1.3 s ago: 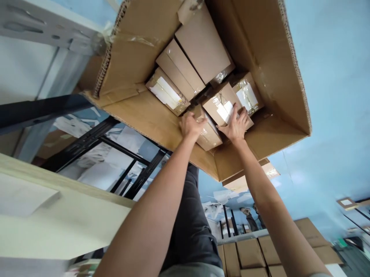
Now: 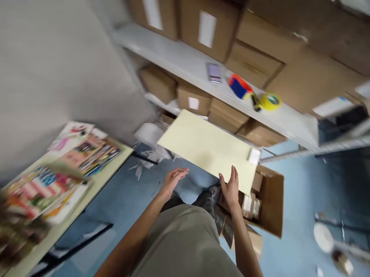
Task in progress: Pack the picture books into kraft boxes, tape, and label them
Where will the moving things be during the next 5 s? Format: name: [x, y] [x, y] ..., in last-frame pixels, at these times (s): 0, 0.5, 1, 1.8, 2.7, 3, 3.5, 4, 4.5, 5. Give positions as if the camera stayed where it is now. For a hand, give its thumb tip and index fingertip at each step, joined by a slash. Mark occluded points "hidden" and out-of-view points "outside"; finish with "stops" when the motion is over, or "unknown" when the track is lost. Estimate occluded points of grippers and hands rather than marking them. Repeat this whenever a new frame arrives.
small pink picture book: [78, 152] [78, 152] [88, 155] [78, 157] [108, 166] [136, 156] [188, 130] [204, 126] [200, 127] [201, 121]
left hand: [189, 170]/[187, 174] [67, 198]/[81, 194] unknown
right hand: [220, 174]/[231, 165] [122, 162]/[133, 145] [87, 150]/[96, 143] [76, 150]/[86, 149] [100, 171]/[121, 170] [135, 157]/[145, 161] [195, 135]/[197, 136] [205, 125]/[203, 132] [205, 125]/[202, 128] [199, 125]/[198, 127]

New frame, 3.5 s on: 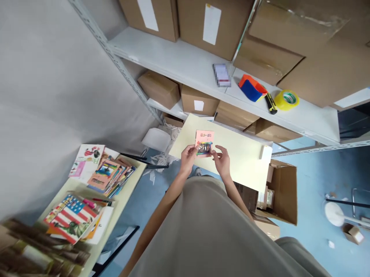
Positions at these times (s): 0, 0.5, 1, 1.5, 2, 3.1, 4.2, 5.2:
small pink picture book: [204, 143] [219, 137] [216, 139] [217, 133] [217, 141] [221, 140] [218, 142] [214, 143]
left hand: [199, 146]/[198, 148] [217, 144]/[213, 138] [210, 139]/[207, 142] [220, 145]/[218, 141] [213, 142]/[212, 144] [215, 143]/[211, 142] [211, 142]/[207, 138] [206, 146]/[205, 141]
right hand: [213, 150]/[213, 147] [222, 138]/[219, 143] [222, 138]/[218, 139] [218, 140]/[214, 140] [226, 140]/[220, 143] [229, 140]/[221, 142] [226, 142]/[218, 144] [224, 146]/[217, 135]

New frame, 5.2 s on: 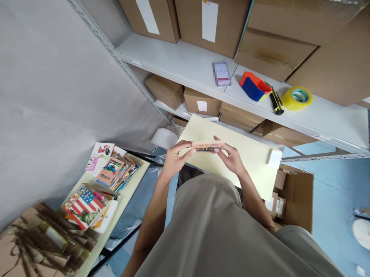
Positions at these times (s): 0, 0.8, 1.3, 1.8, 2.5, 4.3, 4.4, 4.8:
small pink picture book: [206, 146] [207, 147] [200, 144] [199, 136] [198, 128] stops
white foam wrap sheet: [164, 138] [164, 138] [164, 138] [164, 138] [164, 138] [155, 132] [149, 128] [144, 119]
left hand: [195, 149]/[196, 144] [196, 149]/[196, 147] [192, 149]/[193, 142] [176, 136]/[177, 134] [168, 148]/[168, 149] [156, 137]/[159, 139] [151, 133]/[153, 134] [143, 129]/[149, 131]
right hand: [215, 150]/[210, 138] [221, 144]/[213, 149] [205, 144]/[205, 146] unknown

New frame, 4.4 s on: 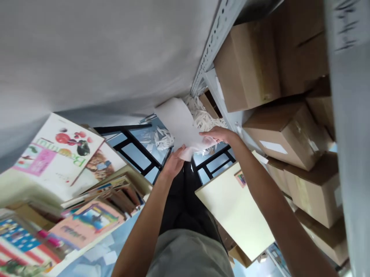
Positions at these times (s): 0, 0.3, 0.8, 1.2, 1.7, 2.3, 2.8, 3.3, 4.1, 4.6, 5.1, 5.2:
small pink picture book: [241, 178] [241, 178] [241, 178] [241, 178] [241, 178] [241, 178] [246, 169] [269, 184] [256, 221] [257, 222] [262, 223] [260, 222]
white foam wrap sheet: [188, 137] [214, 169] [285, 254] [292, 262] [252, 216] [240, 204] [243, 206] [243, 209] [241, 204] [244, 207] [247, 210] [245, 208]
left hand: [185, 145]/[186, 145] [203, 189]/[203, 180] [266, 264]/[259, 234] outside/[295, 269] [268, 241]/[253, 235] [233, 203]/[221, 182] [242, 169]/[239, 160] [258, 180]/[260, 182] [252, 218]/[249, 217] [253, 218]/[250, 217] [260, 220]/[252, 221] [257, 219]/[251, 219]
right hand: [196, 134]/[205, 141] [237, 168]/[235, 170] outside outside [280, 234]/[278, 232] [257, 213]/[259, 205] [239, 181]/[238, 178] [241, 196]/[241, 192] [256, 232]/[256, 229] [260, 236]/[258, 235] [250, 223]/[248, 219] [248, 222]/[247, 218]

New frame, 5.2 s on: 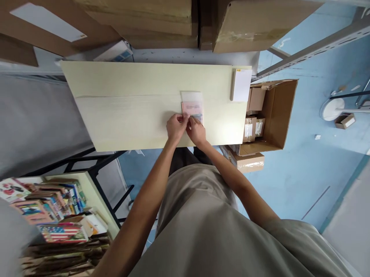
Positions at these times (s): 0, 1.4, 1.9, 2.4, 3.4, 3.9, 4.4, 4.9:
small pink picture book: [193, 112] [187, 112] [177, 118] [175, 117] [171, 119] stops
white foam wrap sheet: [139, 122] [131, 119] [128, 119] [130, 122] [121, 123] stops
yellow and black utility knife: hidden hidden hidden hidden hidden outside [193, 125] [170, 108]
left hand: [187, 113]/[184, 119] [191, 130]/[191, 121] [174, 131]/[178, 131] [169, 131]/[169, 137] unknown
right hand: [186, 124]/[184, 123] [183, 84]/[187, 93] [176, 106]/[181, 97] [181, 101]/[179, 93] unknown

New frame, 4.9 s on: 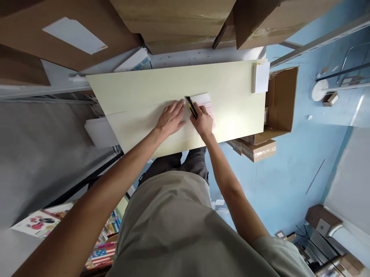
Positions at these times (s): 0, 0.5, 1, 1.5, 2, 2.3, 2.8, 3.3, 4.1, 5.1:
small pink picture book: [206, 112] [206, 112] [206, 112] [206, 112] [206, 112] [206, 112] [205, 116] [206, 115] [243, 104] [173, 140]
yellow and black utility knife: [192, 108] [192, 109] [198, 129] [210, 146] outside outside outside stops
left hand: [186, 122]/[187, 105] [190, 122]/[189, 104] [191, 125]/[189, 103] [188, 122]/[187, 104] [266, 31]/outside outside [198, 130]/[194, 123] [197, 127]/[190, 115] [241, 110]/[224, 116] [199, 109]/[200, 101]
right hand: [194, 115]/[193, 103] [195, 117]/[192, 104] [202, 137]/[198, 125] [212, 153]/[210, 141] outside outside [220, 109]/[216, 105] [211, 114]/[211, 115] [260, 102]/[246, 101] [193, 113]/[192, 109]

